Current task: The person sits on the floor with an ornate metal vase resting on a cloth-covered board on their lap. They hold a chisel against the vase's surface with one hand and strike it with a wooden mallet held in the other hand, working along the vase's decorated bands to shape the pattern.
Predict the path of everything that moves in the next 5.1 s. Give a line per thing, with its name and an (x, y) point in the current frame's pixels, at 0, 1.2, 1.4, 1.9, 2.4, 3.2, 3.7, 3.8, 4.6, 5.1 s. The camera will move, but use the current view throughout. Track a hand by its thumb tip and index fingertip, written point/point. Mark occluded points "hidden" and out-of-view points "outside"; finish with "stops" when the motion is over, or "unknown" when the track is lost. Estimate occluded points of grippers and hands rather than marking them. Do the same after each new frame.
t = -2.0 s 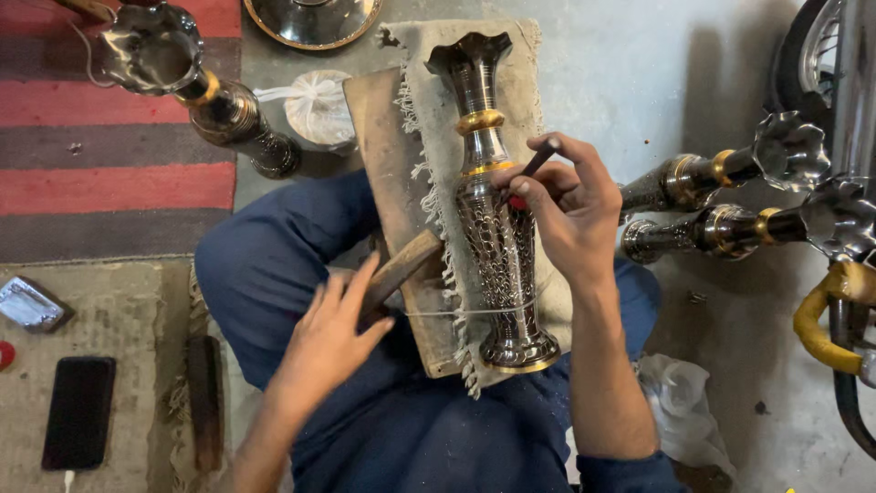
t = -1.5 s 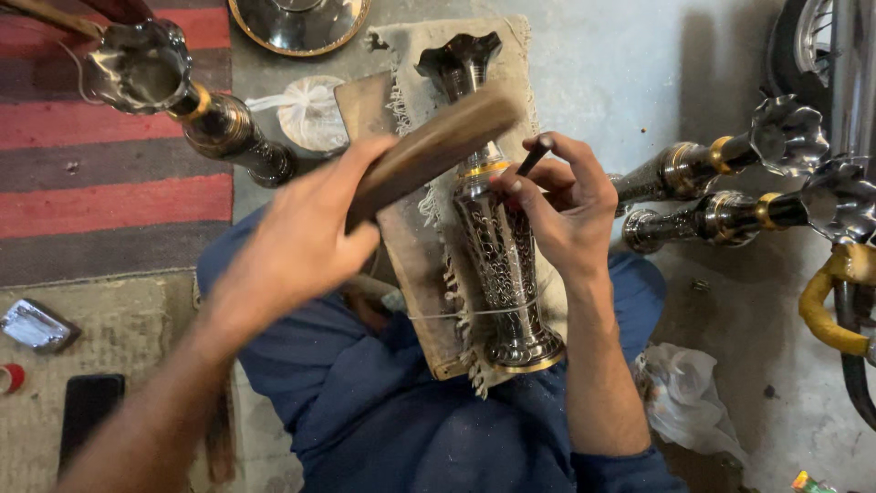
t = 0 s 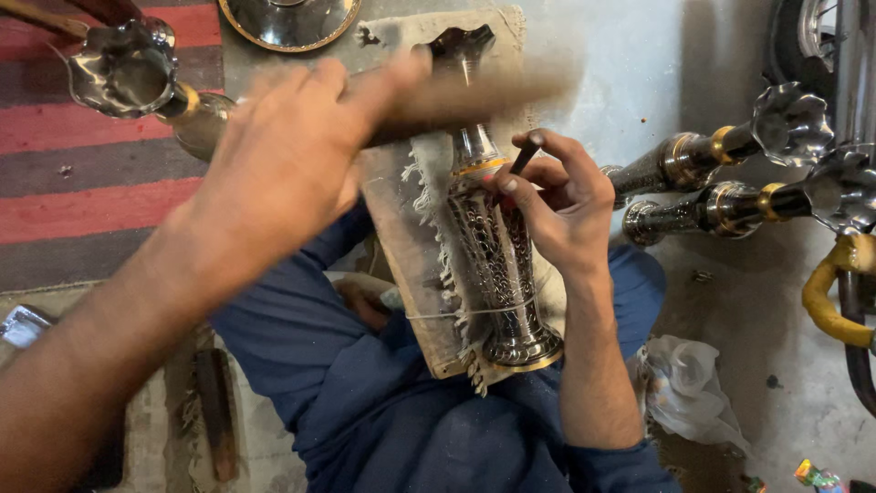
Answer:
wooden mallet stick: (376, 112) (352, 121) (349, 195) (366, 165) (380, 130) (351, 143) (356, 129) (354, 135) (340, 162) (336, 210)
small metal chisel: (521, 160) (521, 148) (499, 167) (500, 170) (501, 172) (498, 178) (497, 178) (497, 177) (508, 152) (495, 175)
left hand: (342, 153)/(414, 55) (318, 171)/(354, 79) (393, 239)/(377, 178) (361, 213)/(356, 139) (352, 183)/(389, 88) (341, 154)/(396, 95) (348, 170)/(373, 63) (335, 162)/(386, 73) (320, 205)/(342, 123) (389, 253)/(369, 201)
right hand: (507, 177)/(522, 136) (510, 162)/(517, 127) (495, 191)/(493, 140) (496, 190)/(501, 143) (494, 192)/(503, 143) (492, 198)/(497, 150) (496, 197)/(494, 152) (495, 198)/(502, 137) (501, 171)/(504, 125) (492, 197)/(485, 149)

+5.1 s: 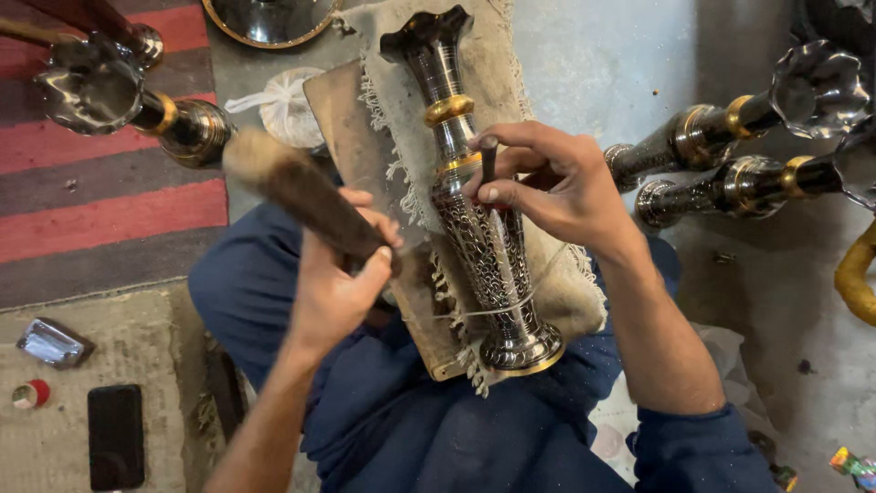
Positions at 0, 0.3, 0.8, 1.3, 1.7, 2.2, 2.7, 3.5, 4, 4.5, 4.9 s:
wooden mallet stick: (328, 212) (332, 164) (343, 157) (332, 150) (329, 137) (330, 151) (329, 148) (291, 250) (313, 172) (293, 183) (292, 174)
small metal chisel: (489, 167) (483, 165) (478, 171) (475, 176) (473, 177) (474, 178) (472, 172) (466, 169) (455, 170) (452, 175) (451, 178)
left hand: (385, 253)/(362, 201) (327, 220)/(313, 142) (335, 204)/(344, 105) (317, 195)/(339, 107) (323, 193)/(342, 107) (312, 179)/(346, 92) (309, 181)/(336, 98) (373, 259)/(342, 221) (320, 229)/(284, 152) (309, 230)/(300, 143) (306, 224)/(285, 139)
right hand: (488, 189)/(476, 140) (480, 191)/(475, 137) (478, 197)/(476, 144) (477, 201)/(469, 146) (476, 203)/(465, 149) (479, 200)/(463, 148) (474, 194)/(469, 137) (475, 194)/(456, 140) (462, 194)/(446, 147) (461, 199)/(443, 147) (462, 202)/(440, 154)

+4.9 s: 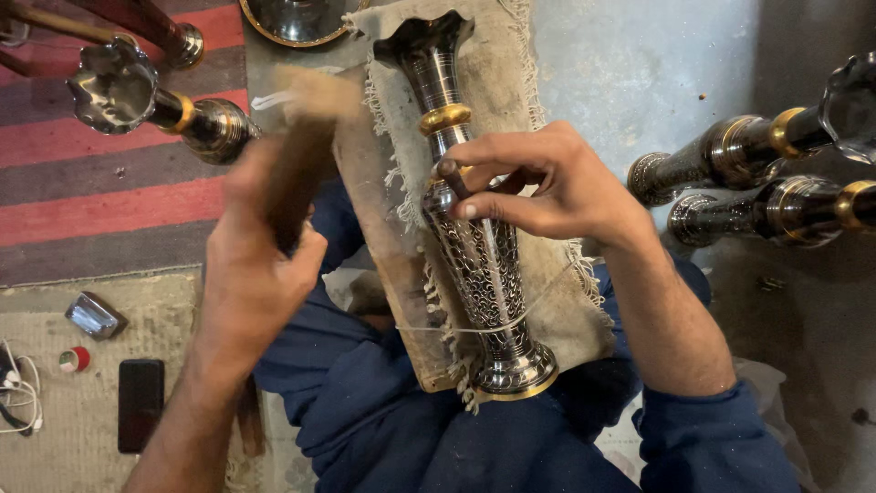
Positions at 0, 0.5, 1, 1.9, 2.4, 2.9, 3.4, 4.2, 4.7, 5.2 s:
wooden mallet stick: (294, 175) (309, 188) (304, 178) (265, 250) (291, 237) (320, 214) (326, 208) (316, 194) (310, 198) (276, 192)
small metal chisel: (456, 185) (457, 186) (461, 186) (465, 165) (443, 184) (441, 181) (450, 187) (449, 189) (453, 187) (452, 179)
left hand: (309, 224)/(285, 141) (300, 218)/(281, 138) (307, 214)/(283, 138) (349, 262)/(308, 205) (342, 272)/(312, 233) (322, 254)/(297, 177) (312, 242)/(279, 160) (305, 233)/(251, 152) (305, 232)/(281, 151) (316, 230)/(257, 156)
right hand: (467, 210)/(446, 160) (470, 211)/(448, 156) (471, 212)/(447, 161) (480, 195)/(460, 146) (465, 206)/(437, 158) (460, 208)/(433, 156) (464, 211)/(439, 161) (473, 210)/(435, 165) (477, 205)/(438, 168) (470, 199)/(438, 160)

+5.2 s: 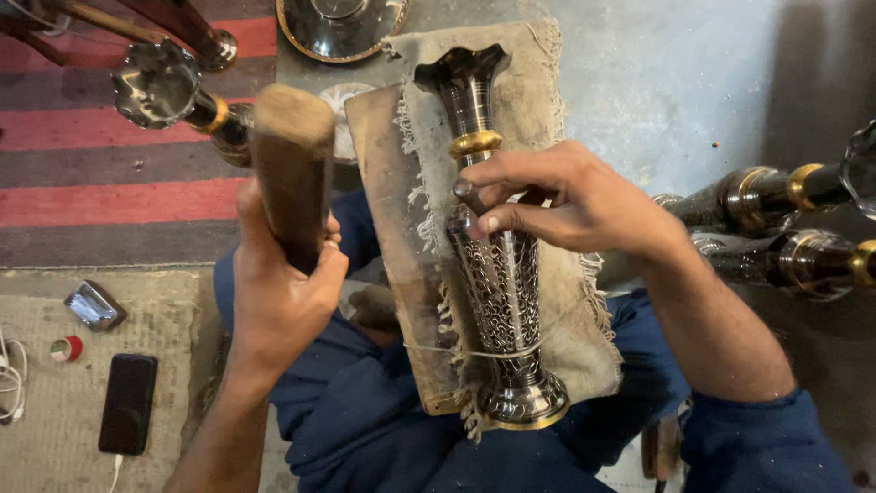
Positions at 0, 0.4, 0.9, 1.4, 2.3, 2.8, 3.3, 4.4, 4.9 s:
wooden mallet stick: (297, 199) (340, 210) (281, 234) (333, 186) (326, 147) (346, 167) (347, 138) (331, 188) (362, 309)
small metal chisel: (472, 201) (470, 206) (523, 179) (506, 190) (502, 187) (499, 187) (497, 186) (530, 174) (636, 220)
left hand: (332, 239)/(284, 162) (323, 247)/(330, 165) (358, 270)/(316, 199) (359, 243)/(340, 187) (335, 209)/(321, 99) (332, 209)/(351, 114) (330, 199)/(349, 103) (315, 234)/(320, 160) (462, 349)/(472, 322)
right hand: (488, 222)/(460, 182) (490, 228)/(454, 190) (519, 202)/(516, 162) (506, 217)/(497, 169) (502, 213)/(502, 160) (500, 211)/(502, 154) (503, 212)/(496, 159) (525, 194)/(525, 155) (619, 229)/(640, 198)

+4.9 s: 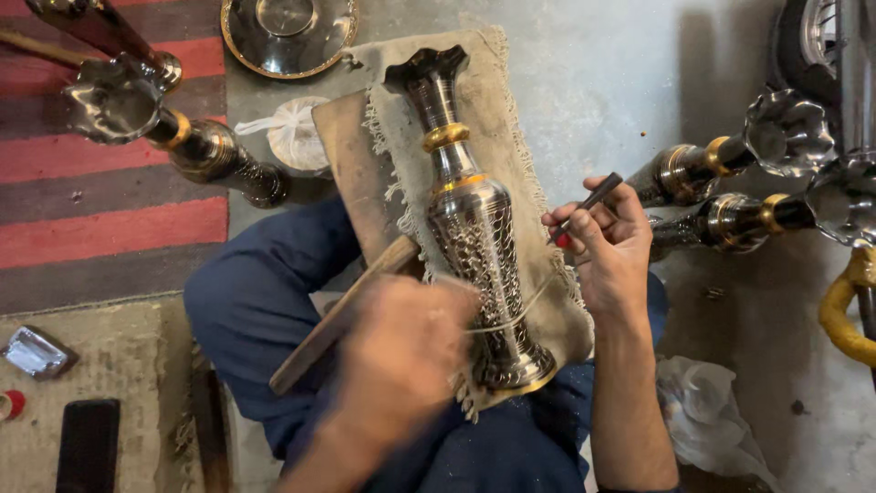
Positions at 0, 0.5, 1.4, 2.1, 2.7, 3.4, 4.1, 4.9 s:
wooden mallet stick: (344, 315) (344, 315) (346, 246) (362, 137) (307, 141) (350, 132) (320, 126) (342, 181)
small metal chisel: (589, 203) (606, 230) (533, 186) (532, 188) (531, 188) (527, 190) (525, 193) (536, 204)
left hand: (448, 340)/(454, 311) (564, 382)/(570, 378) (357, 288)/(346, 243) (353, 164)/(423, 68) (329, 138)/(400, 73) (342, 152)/(405, 61) (356, 123)/(445, 63) (339, 237)/(355, 132)
right hand: (575, 212)/(589, 183) (595, 234)/(610, 208) (515, 199)/(542, 164) (510, 200)/(543, 168) (509, 202)/(541, 173) (510, 206)/(530, 168) (507, 202)/(524, 174) (522, 218)/(540, 182)

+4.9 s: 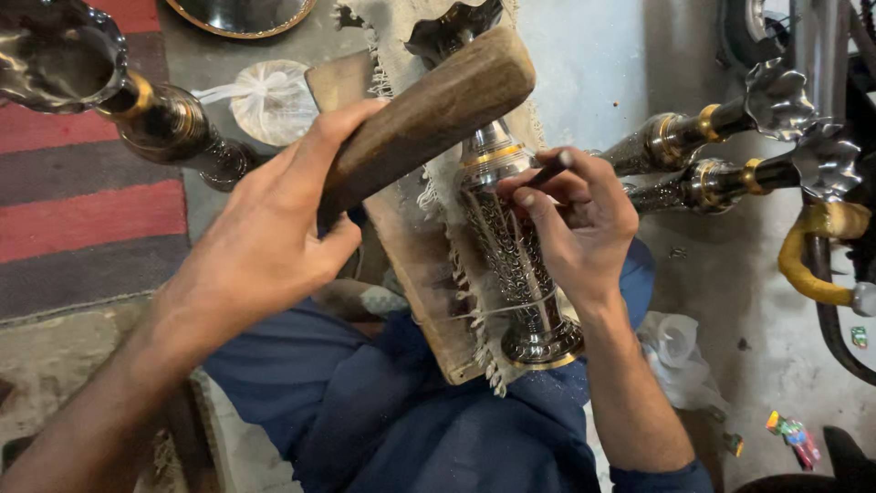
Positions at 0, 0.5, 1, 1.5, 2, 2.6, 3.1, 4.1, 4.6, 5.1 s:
wooden mallet stick: (370, 157) (435, 108) (358, 128) (364, 129) (388, 120) (339, 114) (330, 83) (377, 166) (378, 155) (357, 166)
left hand: (350, 221)/(371, 102) (383, 166)/(437, 30) (373, 125)/(451, 54) (363, 126)/(441, 47) (362, 134)/(436, 36) (334, 117)/(418, 44) (376, 106)/(449, 20) (347, 192)/(385, 103) (345, 167)/(420, 84) (345, 151)/(420, 84)
right hand: (528, 190)/(549, 152) (537, 185)/(572, 151) (532, 179)/(560, 160) (533, 186)/(561, 153) (532, 189)/(550, 155) (536, 180)/(566, 134) (529, 181)/(547, 146) (531, 197)/(554, 159) (530, 192)/(553, 170) (530, 195)/(550, 154)

